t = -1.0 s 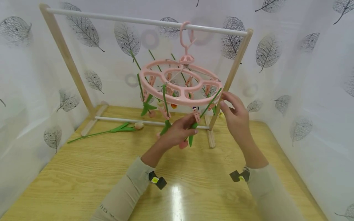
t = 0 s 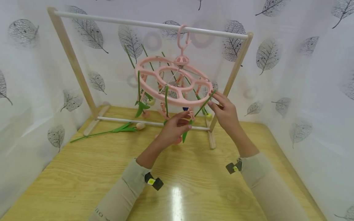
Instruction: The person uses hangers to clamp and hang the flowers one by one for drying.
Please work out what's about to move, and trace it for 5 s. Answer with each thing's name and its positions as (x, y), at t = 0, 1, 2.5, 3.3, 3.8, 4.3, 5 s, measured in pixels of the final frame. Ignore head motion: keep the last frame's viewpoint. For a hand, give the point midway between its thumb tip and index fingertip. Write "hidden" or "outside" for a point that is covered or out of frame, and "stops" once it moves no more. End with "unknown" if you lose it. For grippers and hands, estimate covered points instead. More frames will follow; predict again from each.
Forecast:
cream tulip with green stem: (119, 130) (119, 130) (119, 129) (119, 138) (133, 154) (158, 158) (196, 142)
left hand: (191, 118) (172, 144) (103, 132) (104, 142) (116, 157) (139, 162) (176, 145)
right hand: (209, 97) (207, 101) (206, 103) (206, 103) (208, 102) (224, 101) (208, 131)

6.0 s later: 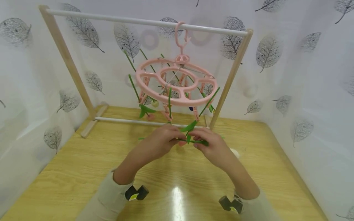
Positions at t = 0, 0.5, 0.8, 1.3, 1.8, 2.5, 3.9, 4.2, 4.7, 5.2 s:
pink round clip hanger: (176, 79) (176, 79) (176, 79) (176, 79) (176, 79) (176, 79) (171, 78) (167, 78) (172, 79) (172, 79)
cream tulip with green stem: (198, 142) (195, 141) (201, 138) (203, 134) (198, 133) (197, 133) (192, 136) stops
left hand: (185, 143) (182, 139) (182, 133) (190, 130) (195, 128) (198, 129) (195, 130) stops
right hand: (190, 140) (191, 140) (195, 138) (201, 132) (197, 130) (196, 132) (205, 99) (201, 101) (206, 98) (209, 98)

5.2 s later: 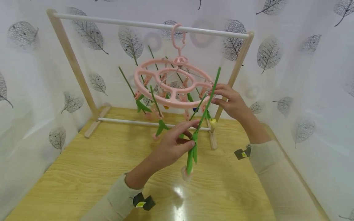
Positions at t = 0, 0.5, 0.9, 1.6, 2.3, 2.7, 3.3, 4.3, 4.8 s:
cream tulip with green stem: (195, 136) (191, 134) (170, 119) (162, 116) (182, 134) (186, 139) (187, 144) (187, 141) (187, 130)
left hand: (197, 132) (193, 128) (172, 114) (163, 111) (185, 130) (190, 136) (191, 141) (191, 138) (191, 124)
right hand: (211, 99) (196, 105) (185, 106) (172, 106) (210, 94) (230, 87) (196, 110) stops

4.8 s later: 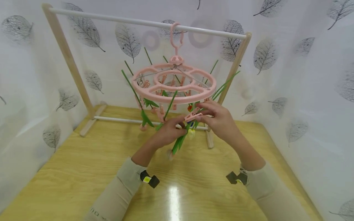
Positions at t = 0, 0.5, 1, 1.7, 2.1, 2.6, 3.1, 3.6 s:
left hand: (190, 124) (189, 120) stops
right hand: (195, 112) (195, 113) (194, 113) (191, 114) (191, 115) (192, 112) (216, 110) (213, 114)

